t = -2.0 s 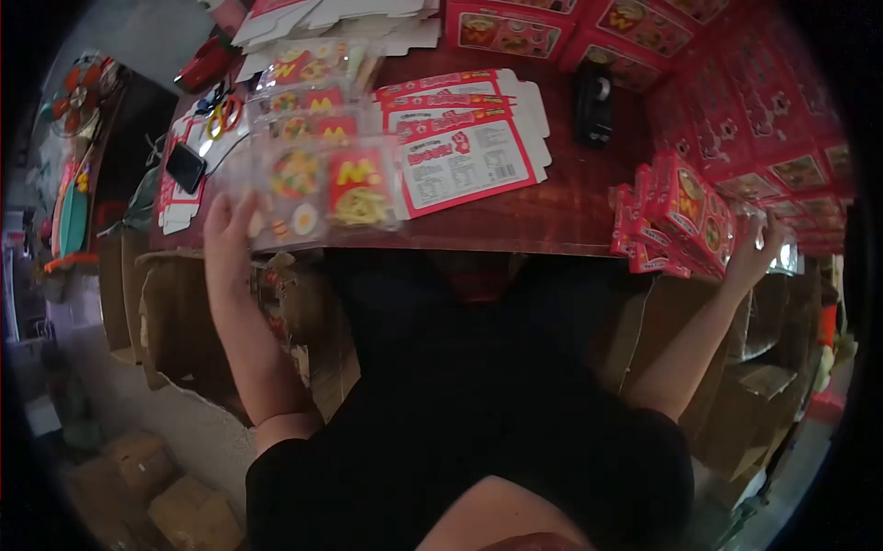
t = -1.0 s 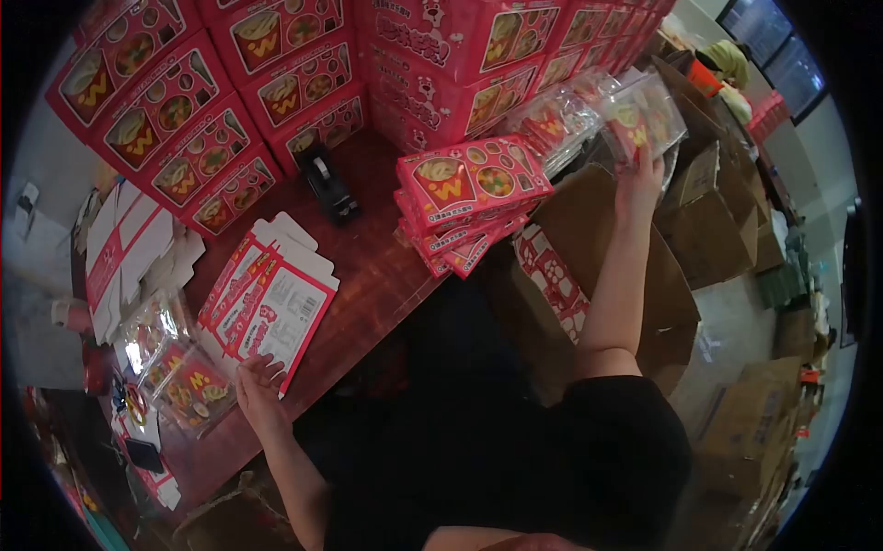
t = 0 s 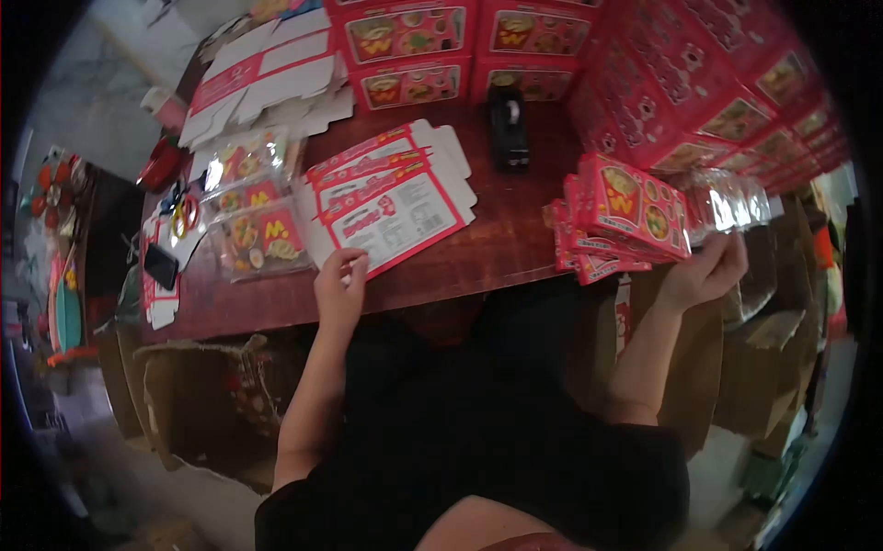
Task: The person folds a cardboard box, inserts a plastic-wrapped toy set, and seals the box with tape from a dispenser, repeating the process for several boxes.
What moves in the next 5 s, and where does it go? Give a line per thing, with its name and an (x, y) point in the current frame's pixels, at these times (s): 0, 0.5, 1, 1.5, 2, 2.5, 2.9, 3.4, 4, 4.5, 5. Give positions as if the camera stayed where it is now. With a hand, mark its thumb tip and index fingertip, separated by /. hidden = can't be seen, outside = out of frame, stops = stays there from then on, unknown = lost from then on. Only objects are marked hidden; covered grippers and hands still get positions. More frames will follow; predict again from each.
red and white cardboard box: (393, 220) (393, 223) (408, 218) (380, 311) (347, 344) (310, 315) (353, 301) (351, 312) (217, 309) (198, 321) (198, 321)
red and white cardboard box: (375, 182) (375, 182) (375, 182) (375, 182) (375, 182) (375, 182) (375, 182) (375, 182) (368, 198) (365, 207) (338, 280)
clear plastic toy food pack: (262, 241) (262, 241) (262, 241) (262, 241) (261, 239) (361, 137) (424, 160) (389, 171) hidden hidden hidden
left hand: (364, 262)/(358, 251) (385, 265)/(378, 242) (386, 263)/(352, 228) (361, 300)/(367, 279) (340, 352)/(331, 334) (308, 330)/(298, 311) (341, 309)/(336, 292) (334, 307)/(338, 295) (225, 312)/(185, 322) (364, 261)/(340, 233) (325, 290)/(346, 285)
right hand: (717, 238)/(729, 229) (401, 204)/(424, 172) (445, 179)/(449, 167) (395, 291)/(398, 277) (292, 212)/(264, 221) (427, 137)/(419, 130) (443, 175)/(448, 140) (426, 133)/(420, 107) (401, 194)/(422, 150) (392, 178)/(409, 158) (376, 276)/(371, 255)

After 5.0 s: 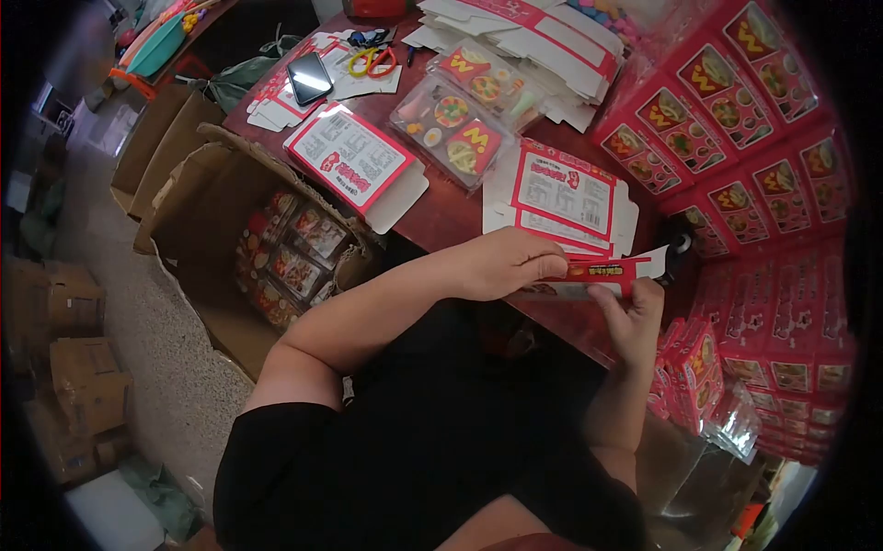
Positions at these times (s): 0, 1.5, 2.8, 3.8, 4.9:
red and white cardboard box: (586, 275) (506, 271) (362, 125) (348, 133) (348, 133)
red and white cardboard box: (563, 190) (563, 190) (565, 191) (537, 286) (479, 251)
clear plastic toy food pack: (453, 129) (647, 207) hidden hidden hidden
left hand: (563, 270)/(561, 275) (481, 278)/(481, 239) (350, 126)/(310, 110) (557, 256)/(554, 266) (457, 248)/(455, 237)
right hand: (590, 291)/(598, 273) (688, 262)/(687, 247) (628, 221)/(633, 214) (588, 277)/(593, 262) (517, 82)/(522, 71)

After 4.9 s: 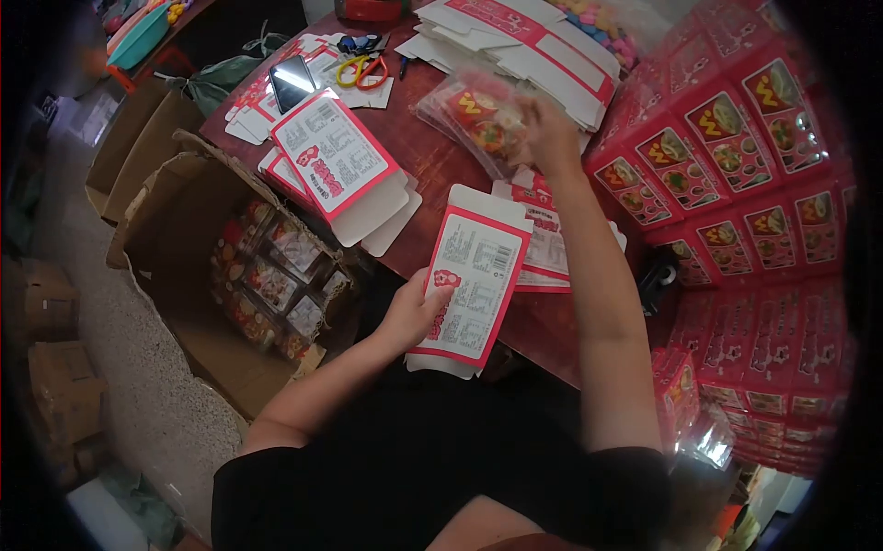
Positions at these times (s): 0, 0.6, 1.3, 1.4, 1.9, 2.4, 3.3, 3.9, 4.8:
red and white cardboard box: (469, 287) (503, 311) (512, 329) (505, 309) (339, 136) stops
red and white cardboard box: (548, 241) (548, 241) (548, 241) (549, 241) (553, 241) (559, 249) (489, 315) (470, 297) (500, 304)
clear plastic toy food pack: (490, 117) (615, 256) (603, 251) hidden hidden hidden hidden hidden hidden
clear plastic toy food pack: hidden (493, 146) (493, 146) (493, 146) (493, 146) (493, 146) (493, 146) (484, 129) (628, 245)
left hand: (450, 288)/(446, 274) (482, 311)/(477, 293) (493, 327)/(488, 301) (490, 310)/(486, 289) (333, 151)/(276, 109) (501, 276)/(515, 251) (508, 308)/(500, 285) (455, 312)/(449, 291) (489, 311)/(489, 290)
right hand: (522, 112)/(527, 100) (605, 275)/(621, 252) (661, 249)/(650, 231) (599, 270)/(589, 254) (602, 252)/(610, 244) (601, 245)/(599, 240) (524, 327)/(528, 314) (455, 157)/(494, 109) (615, 269)/(621, 245)

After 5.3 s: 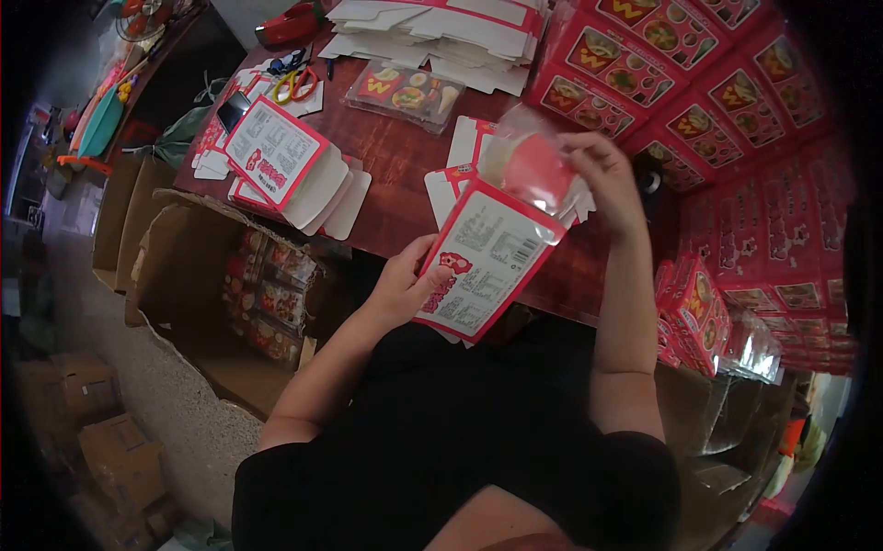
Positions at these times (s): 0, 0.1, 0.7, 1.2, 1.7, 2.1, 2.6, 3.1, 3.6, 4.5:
red and white cardboard box: (486, 262) (472, 249) (410, 195) stops
red and white cardboard box: (455, 189) (455, 189) (513, 198) (511, 250) (464, 202) (437, 217) (440, 220) (465, 255) (490, 275) (493, 269)
clear plastic toy food pack: (404, 94) (404, 94) (404, 94) (404, 94) (404, 94) (385, 87) (480, 34) (585, 153) (574, 159) (565, 151)
left hand: (450, 266)/(447, 240) (436, 244)/(433, 223) (483, 247)/(482, 209) (494, 214)/(513, 214) (456, 249)/(428, 199) (430, 229)/(431, 218) (430, 231)/(433, 215) (430, 257)/(429, 242) (459, 274)/(450, 254) (463, 271)/(453, 249)
right hand: (573, 154)/(562, 143) (552, 174)/(532, 167) (549, 178)/(562, 178) (549, 230)/(542, 190) (455, 162)/(472, 159) (377, 118)/(397, 72) (496, 44)/(502, 25) (595, 169)/(604, 146) (577, 210)/(594, 157) (592, 178)/(597, 142)

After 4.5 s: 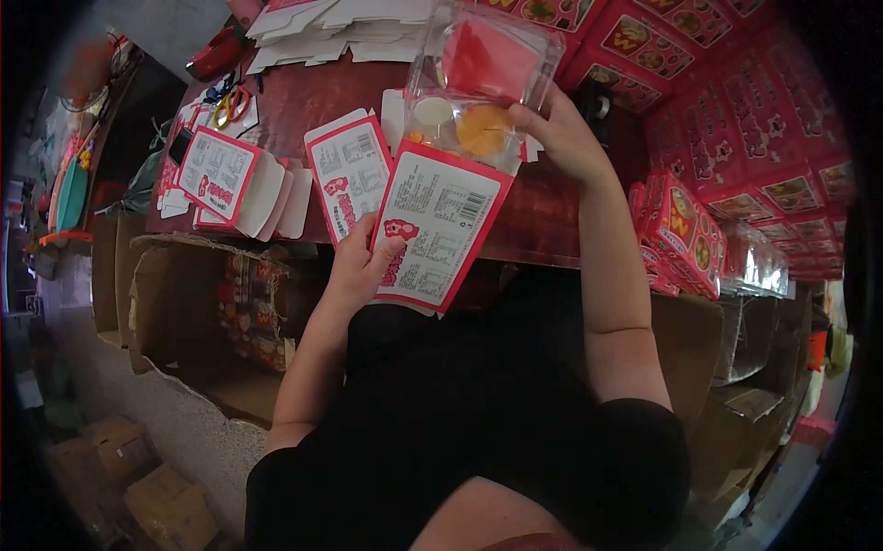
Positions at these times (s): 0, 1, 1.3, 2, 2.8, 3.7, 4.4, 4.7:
red and white cardboard box: (435, 229) (460, 248) (459, 257) (455, 264) (456, 274) (399, 138) (439, 266) (444, 280)
left hand: (402, 237)/(392, 219) (426, 183)/(416, 155) (422, 172)/(416, 178) (394, 184)/(389, 185) (404, 224)/(411, 213) (338, 165)/(327, 161) (398, 241)/(388, 201) (390, 211)/(386, 204)
right hand: (506, 106)/(509, 72) (501, 158)/(500, 123) (504, 157)/(482, 147) (479, 160)/(474, 155) (524, 151)/(491, 166) (451, 174)/(469, 147) (449, 192)/(463, 171) (465, 194)/(472, 177)

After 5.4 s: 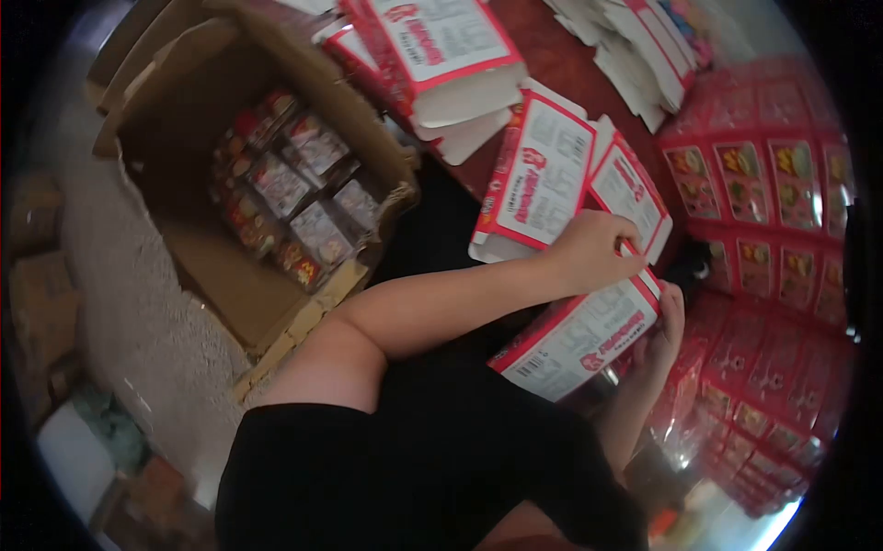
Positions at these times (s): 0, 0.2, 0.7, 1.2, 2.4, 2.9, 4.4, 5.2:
red and white cardboard box: (582, 335) (590, 335) (603, 314) (589, 301) (594, 329) (624, 327) (656, 256) (720, 323)
left hand: (637, 264)/(630, 255) (640, 273)/(636, 268) (630, 236)/(612, 226) (628, 221)/(610, 218) (646, 284)/(634, 270) (673, 272)/(666, 258) (618, 212)/(614, 197) (646, 394)/(689, 381)
right hand: (668, 296)/(661, 287) (662, 306)/(660, 304) (688, 299)/(689, 282) (685, 290)/(679, 290) (650, 323)/(676, 271) (687, 284)/(673, 258) (677, 307)/(698, 289) (710, 373)/(720, 359)

